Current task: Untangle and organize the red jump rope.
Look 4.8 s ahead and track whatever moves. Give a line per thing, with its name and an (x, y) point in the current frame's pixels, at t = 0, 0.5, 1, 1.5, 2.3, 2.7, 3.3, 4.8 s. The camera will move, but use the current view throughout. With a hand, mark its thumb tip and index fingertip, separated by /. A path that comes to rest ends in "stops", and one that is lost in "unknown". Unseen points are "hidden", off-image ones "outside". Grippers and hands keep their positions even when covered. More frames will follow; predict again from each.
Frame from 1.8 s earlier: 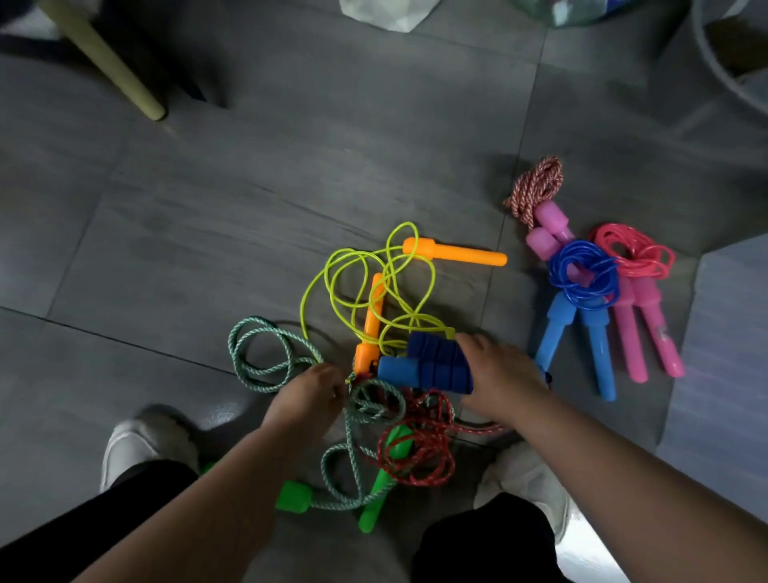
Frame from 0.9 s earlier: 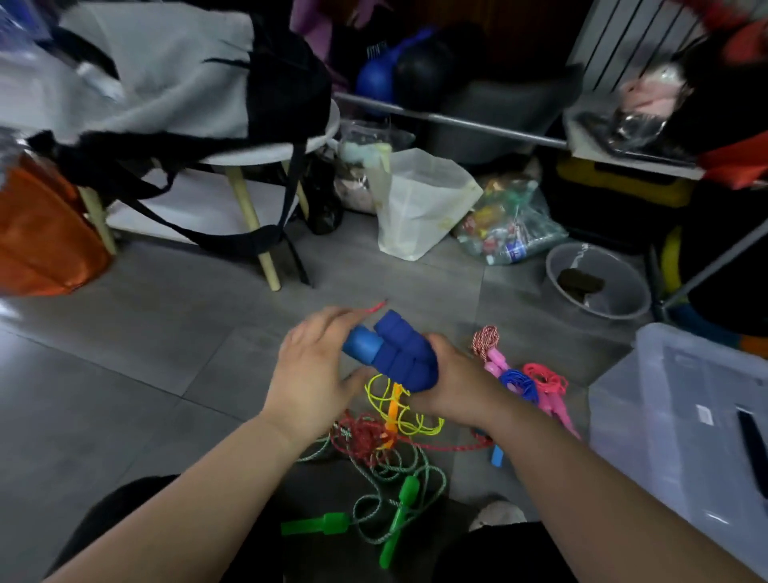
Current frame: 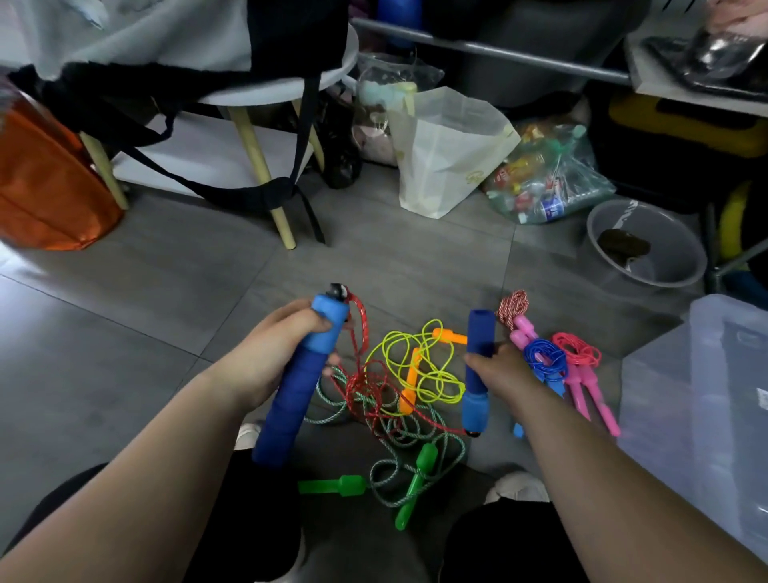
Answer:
red jump rope with blue foam handles: (362, 385) (360, 378) (409, 395) (352, 369) (360, 364) (360, 357) (356, 336) (325, 336)
left hand: (336, 327)/(345, 316) (344, 341)/(374, 349) (382, 336)/(385, 348) (308, 284)/(314, 300) (347, 342)/(345, 313) (336, 295)/(342, 313) (307, 272)/(323, 280) (276, 285)/(274, 275)
right hand: (460, 352)/(464, 351) (378, 351)/(366, 350) (373, 334)/(362, 331) (364, 403)/(375, 347) (354, 331)/(360, 325) (394, 325)/(379, 307) (359, 315)/(354, 316) (486, 298)/(479, 299)

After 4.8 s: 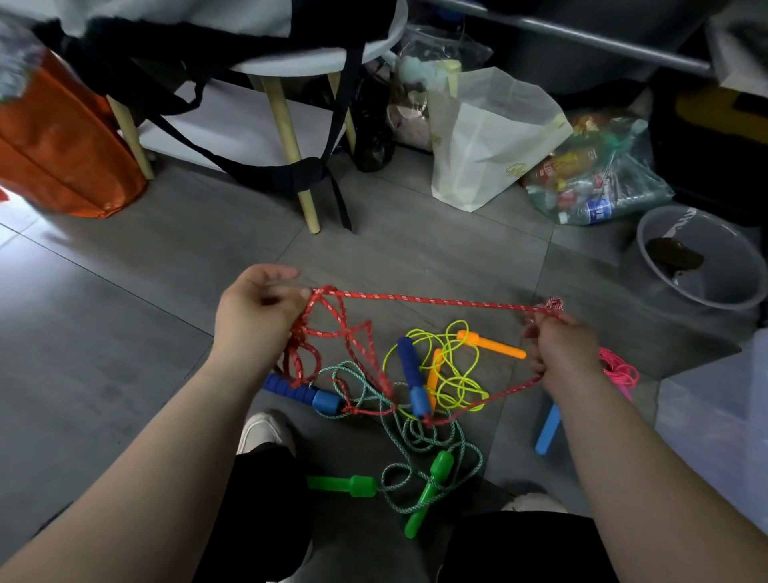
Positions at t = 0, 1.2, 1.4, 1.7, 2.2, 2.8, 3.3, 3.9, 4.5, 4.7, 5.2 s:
red jump rope with blue foam handles: (354, 343) (380, 329) (383, 355) (369, 374) (405, 361) (394, 356) (385, 345) (395, 349) (414, 338) (405, 328) (446, 378)
left hand: (305, 284)/(305, 274) (350, 305)/(359, 306) (334, 287)/(344, 289) (339, 266)/(353, 269) (331, 329)/(321, 335) (329, 255)/(359, 275) (321, 284)/(325, 315) (365, 294)/(385, 299) (378, 317)/(379, 300) (407, 273)/(423, 284) (431, 274)/(463, 268)
right hand: (533, 313)/(527, 315) (519, 267)/(503, 267) (484, 292)/(493, 268) (350, 374)/(350, 327) (506, 260)/(491, 270) (402, 315)/(405, 301) (397, 337)/(401, 347) (416, 320)/(418, 312) (469, 278)/(476, 256) (438, 300)/(445, 279) (471, 304)/(483, 313)

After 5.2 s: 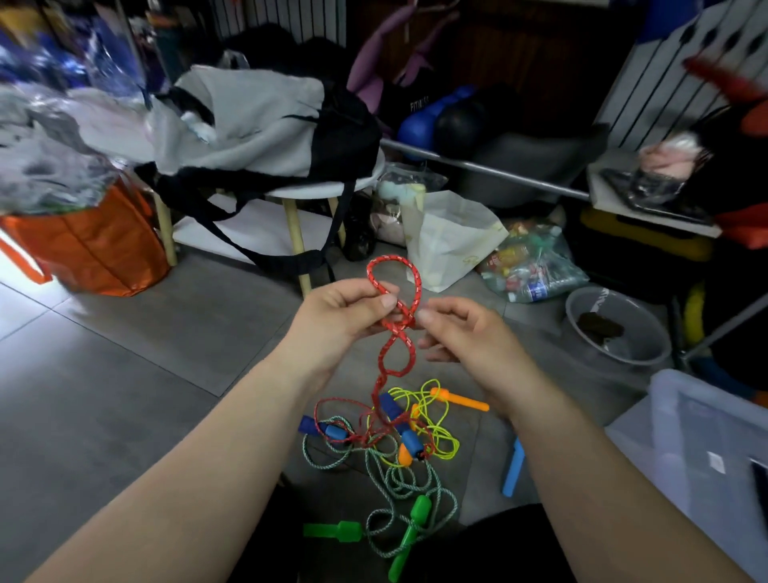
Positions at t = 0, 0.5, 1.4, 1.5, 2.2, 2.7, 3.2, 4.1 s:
red jump rope with blue foam handles: (398, 343) (441, 403) (377, 378) (378, 381) (382, 365) (385, 371) (371, 358) (395, 376)
left hand: (391, 298)/(402, 292) (366, 286)/(373, 300) (387, 355)/(403, 347) (394, 356)/(413, 357) (360, 314)/(373, 323) (398, 349)/(402, 358) (364, 315)/(371, 315) (378, 345)/(382, 376)
right hand: (409, 310)/(411, 311) (503, 287)/(515, 295) (409, 316)/(398, 323) (402, 312)/(391, 318) (375, 366)/(365, 366) (371, 358)/(369, 366) (379, 392)/(377, 387) (392, 338)/(390, 338)

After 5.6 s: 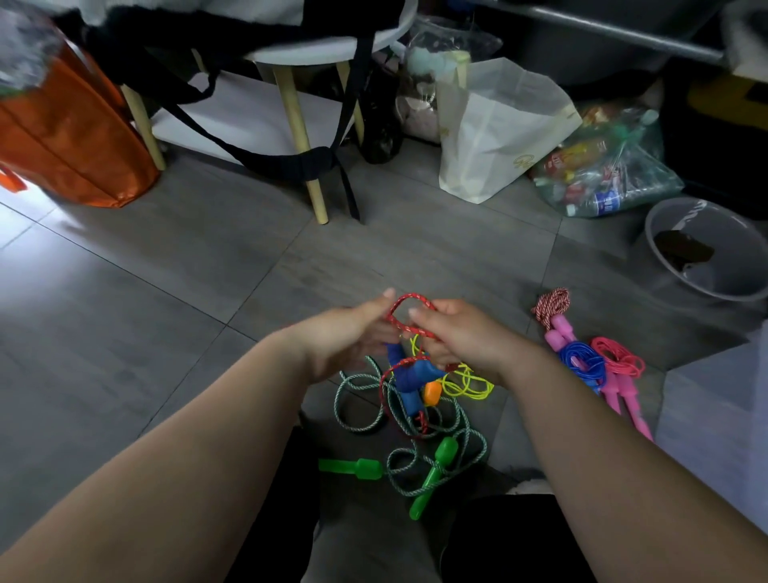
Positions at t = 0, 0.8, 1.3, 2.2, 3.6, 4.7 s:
red jump rope with blue foam handles: (410, 355) (401, 336) (400, 327) (397, 314) (395, 320) (381, 338)
left hand: (396, 292)/(409, 330) (361, 219)/(382, 229) (299, 215)/(321, 218) (378, 273)/(389, 275) (322, 256)/(329, 277) (413, 279)/(437, 282)
right hand: (402, 309)/(407, 333) (410, 353)/(415, 370) (394, 335)/(399, 313) (424, 296)/(424, 294) (503, 268)/(510, 260) (452, 295)/(452, 250)

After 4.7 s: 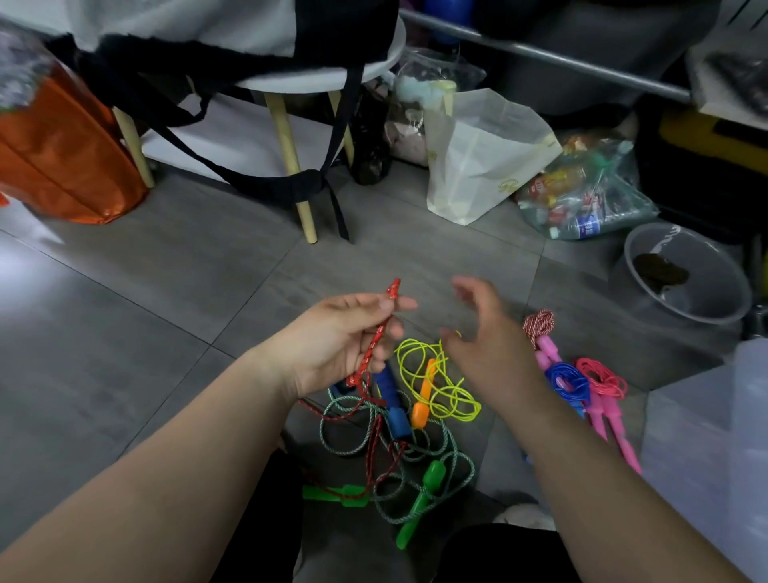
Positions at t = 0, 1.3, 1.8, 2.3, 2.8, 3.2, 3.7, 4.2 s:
red jump rope with blue foam handles: (366, 367) (360, 381) (373, 396) (369, 368) (346, 348) (368, 412) (374, 362) (340, 333)
left hand: (398, 308)/(422, 310) (380, 282)/(404, 291) (393, 313)/(443, 356) (348, 264)/(403, 268) (284, 238)/(338, 234) (381, 305)/(425, 368) (372, 276)/(427, 279) (293, 239)/(323, 224)
right hand: (438, 322)/(437, 278) (378, 368)/(368, 366) (416, 316)/(412, 309) (403, 341)/(391, 338) (356, 386)/(354, 386) (403, 355)/(394, 346) (414, 330)/(399, 332) (417, 366)/(401, 366)

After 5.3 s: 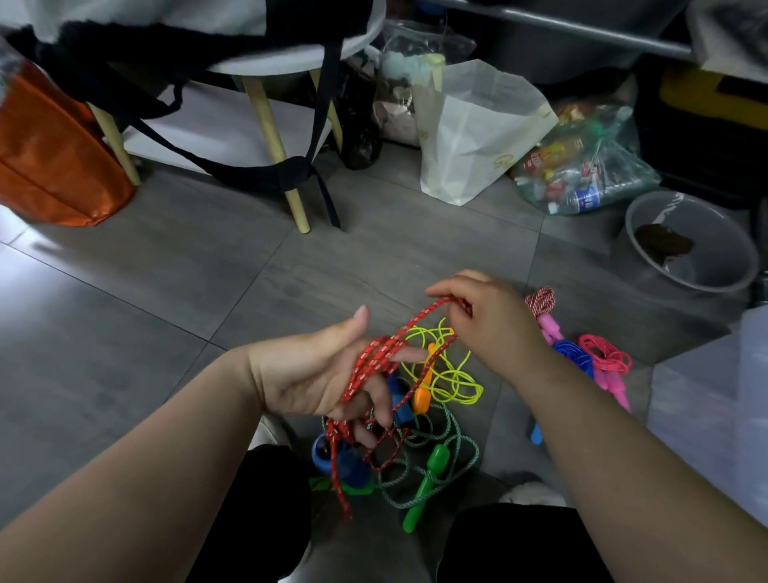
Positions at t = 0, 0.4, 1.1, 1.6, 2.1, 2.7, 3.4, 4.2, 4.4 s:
red jump rope with blue foam handles: (370, 379) (355, 353) (335, 313) (352, 374) (305, 345) (283, 338) (371, 380) (353, 345) (363, 376)
left hand: (372, 305)/(436, 358) (348, 303)/(381, 295) (312, 290)/(344, 286) (369, 291)/(409, 300) (286, 281)/(315, 300) (236, 288)/(267, 311) (400, 341)/(453, 312) (314, 244)/(353, 238) (356, 278)/(400, 300)
right hand: (446, 297)/(421, 284) (453, 291)/(432, 271) (728, 174)/(717, 225) (375, 373)/(364, 349) (548, 279)/(523, 283) (743, 360)/(718, 321) (424, 315)/(407, 344) (377, 389)/(359, 374) (382, 375)/(377, 372)

